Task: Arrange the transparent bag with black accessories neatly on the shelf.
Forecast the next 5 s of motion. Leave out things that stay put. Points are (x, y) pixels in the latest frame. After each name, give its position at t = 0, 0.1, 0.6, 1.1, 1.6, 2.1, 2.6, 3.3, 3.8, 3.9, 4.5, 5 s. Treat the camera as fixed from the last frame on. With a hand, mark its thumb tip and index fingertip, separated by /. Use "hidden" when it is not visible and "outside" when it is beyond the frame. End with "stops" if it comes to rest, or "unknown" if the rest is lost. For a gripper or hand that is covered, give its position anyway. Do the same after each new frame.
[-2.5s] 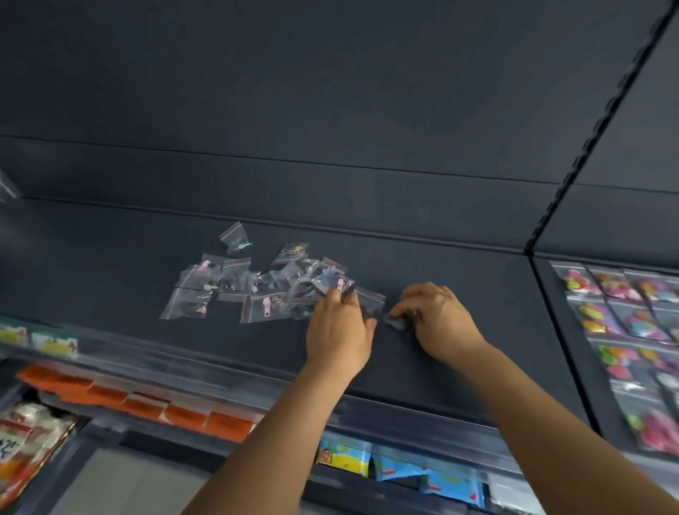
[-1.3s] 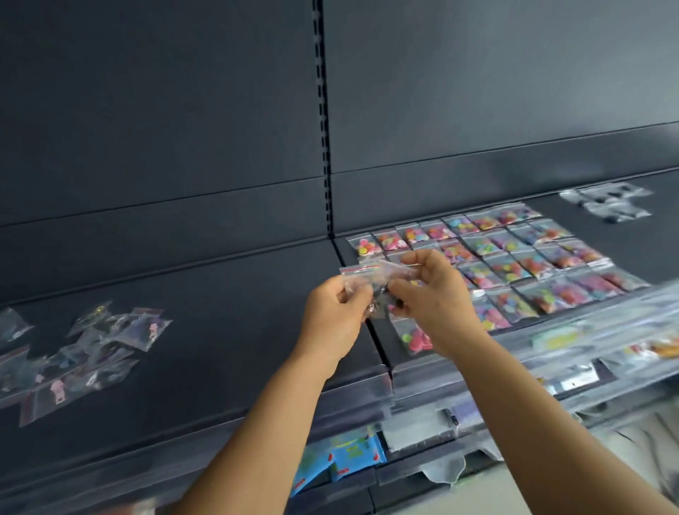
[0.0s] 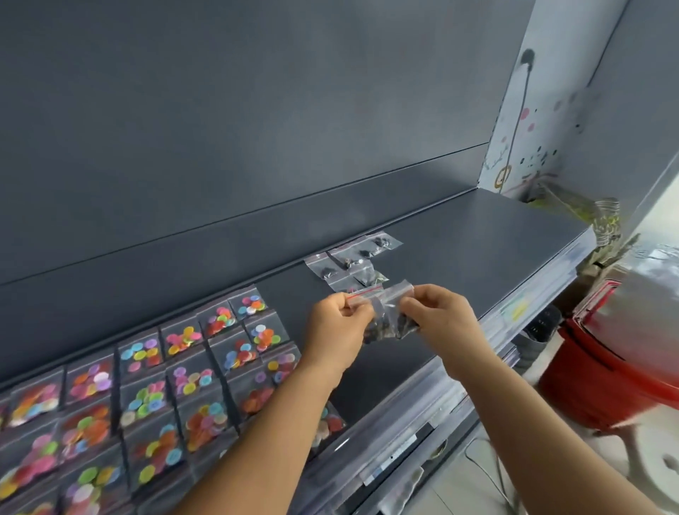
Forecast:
small clear bag of dark accessories: (368, 314) (370, 309) (387, 272) (382, 275) (380, 274) (381, 275) (374, 281) (384, 265) stops
small clear bag of dark accessories: (398, 309) (397, 302) (413, 258) (403, 261) (403, 260) (403, 260) (402, 265) (409, 257) stops
left hand: (368, 305)/(369, 311) (366, 297)/(368, 303) (390, 253)/(390, 258) (390, 254)/(384, 238) (394, 267)/(398, 262) (400, 262)/(381, 250) (392, 273)/(382, 265) (285, 389)/(243, 356) outside unknown
right hand: (402, 300)/(396, 303) (400, 293)/(397, 295) (418, 250)/(419, 250) (414, 251)/(409, 240) (416, 253)/(404, 257) (414, 255)/(402, 255) (405, 265)/(392, 264) (300, 380)/(272, 338) outside unknown

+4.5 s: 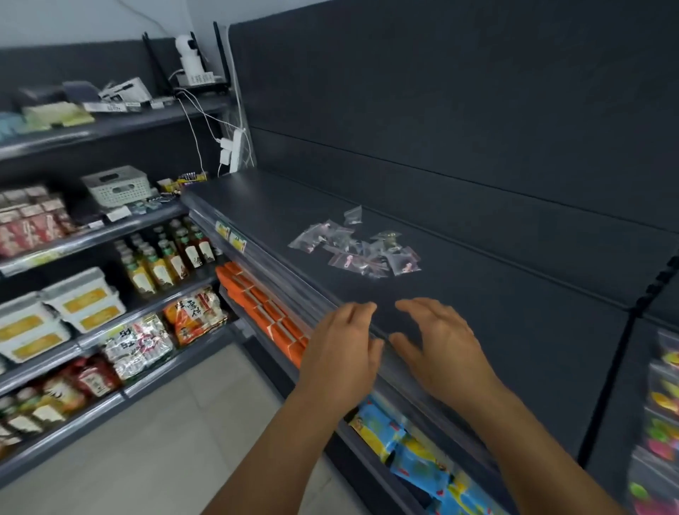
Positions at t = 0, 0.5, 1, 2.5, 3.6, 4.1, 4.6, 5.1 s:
small clear bag of dark accessories: hidden hidden (358, 249) (436, 261) hidden hidden hidden hidden
small clear bag of dark accessories: hidden hidden (389, 258) (461, 259) hidden hidden hidden hidden
left hand: (382, 331)/(373, 290) (369, 269)/(367, 241) (366, 269)/(369, 271) (468, 276)/(471, 279) unknown
right hand: (392, 334)/(397, 297) (391, 282)/(397, 256) (403, 276)/(416, 262) (486, 285)/(494, 291) unknown

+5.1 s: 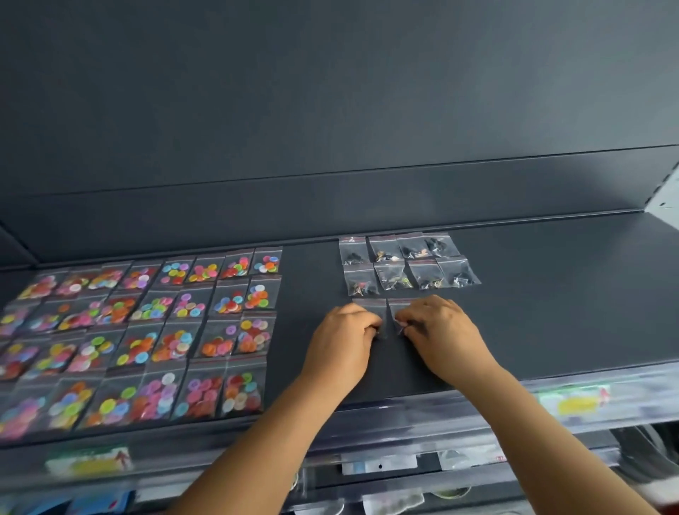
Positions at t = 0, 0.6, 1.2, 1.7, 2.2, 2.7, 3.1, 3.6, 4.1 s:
left hand: (372, 321)/(382, 313) (370, 318)/(367, 289) (116, 385)/(89, 340) outside outside outside outside outside outside
right hand: (408, 325)/(398, 325) (394, 321)/(388, 293) (142, 383)/(150, 323) outside outside outside outside outside outside

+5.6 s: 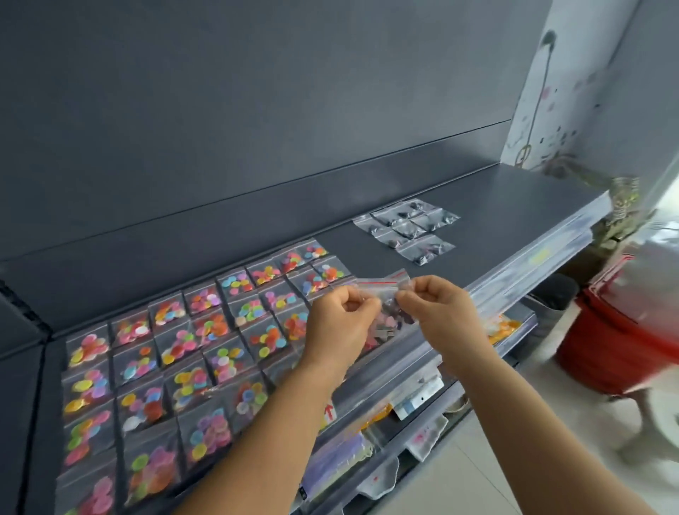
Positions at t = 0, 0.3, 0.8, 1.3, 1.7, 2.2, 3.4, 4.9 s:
small clear bag with pink zipper pull: (377, 310) (414, 266) (449, 236) (461, 231) (458, 233) (455, 234) hidden hidden
small clear bag of dark blue accessories: (398, 298) (431, 259) (463, 230) (465, 231) (468, 231) (467, 230) hidden hidden
left hand: (375, 298)/(376, 302) (408, 262)/(407, 263) (441, 233)/(441, 230) (449, 228)/(443, 216) (465, 235)/(458, 227) (463, 236)/(455, 232) outside/(175, 506) unknown
right hand: (396, 291)/(397, 295) (431, 258)/(432, 257) (467, 224)/(465, 224) (472, 224)/(469, 218) (477, 233)/(463, 226) (471, 233)/(457, 224) (262, 514)/(212, 445) outside

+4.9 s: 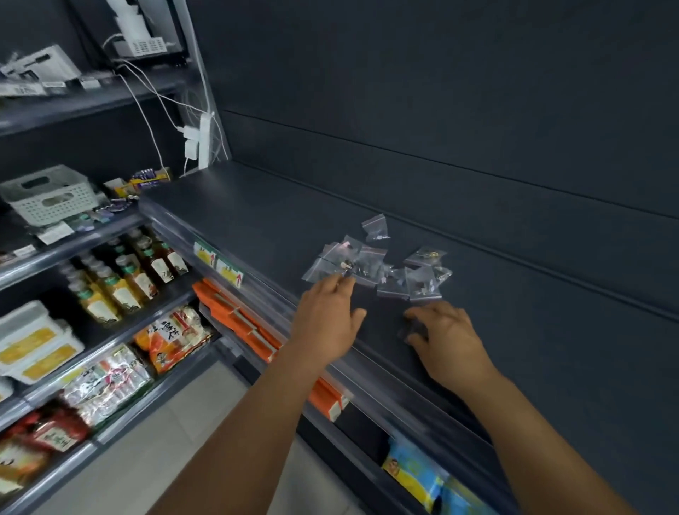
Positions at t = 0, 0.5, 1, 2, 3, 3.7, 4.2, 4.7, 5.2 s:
small clear bag of dark accessories: (321, 272) (351, 286) (363, 278) hidden hidden hidden hidden hidden hidden
small clear bag of black accessories: (412, 329) (384, 312) (392, 300) hidden hidden hidden hidden hidden hidden
left hand: (363, 304)/(349, 268) (355, 295)/(355, 277) (373, 295)/(365, 280) unknown
right hand: (409, 332)/(404, 308) (399, 316)/(400, 295) (400, 317)/(401, 312) unknown

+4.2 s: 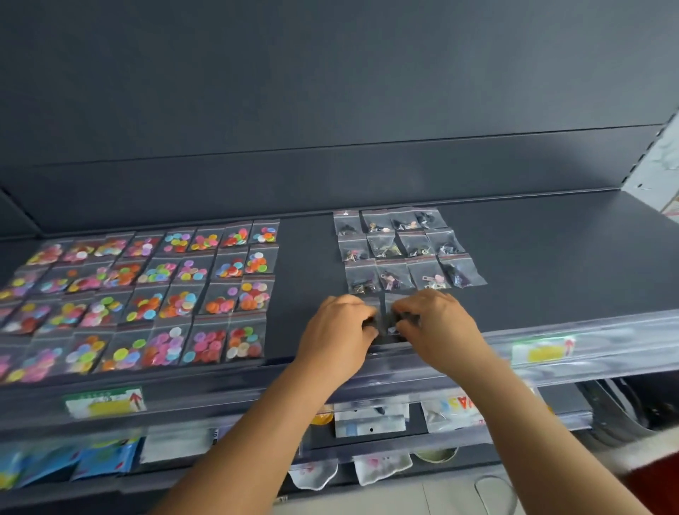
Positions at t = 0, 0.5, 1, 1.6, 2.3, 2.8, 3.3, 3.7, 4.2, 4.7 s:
left hand: (374, 319)/(374, 312) (381, 317)/(376, 287) (254, 329)/(230, 282) outside outside outside outside outside outside outside
right hand: (405, 320)/(398, 323) (408, 317)/(397, 306) (259, 334)/(263, 280) outside outside outside outside outside outside outside

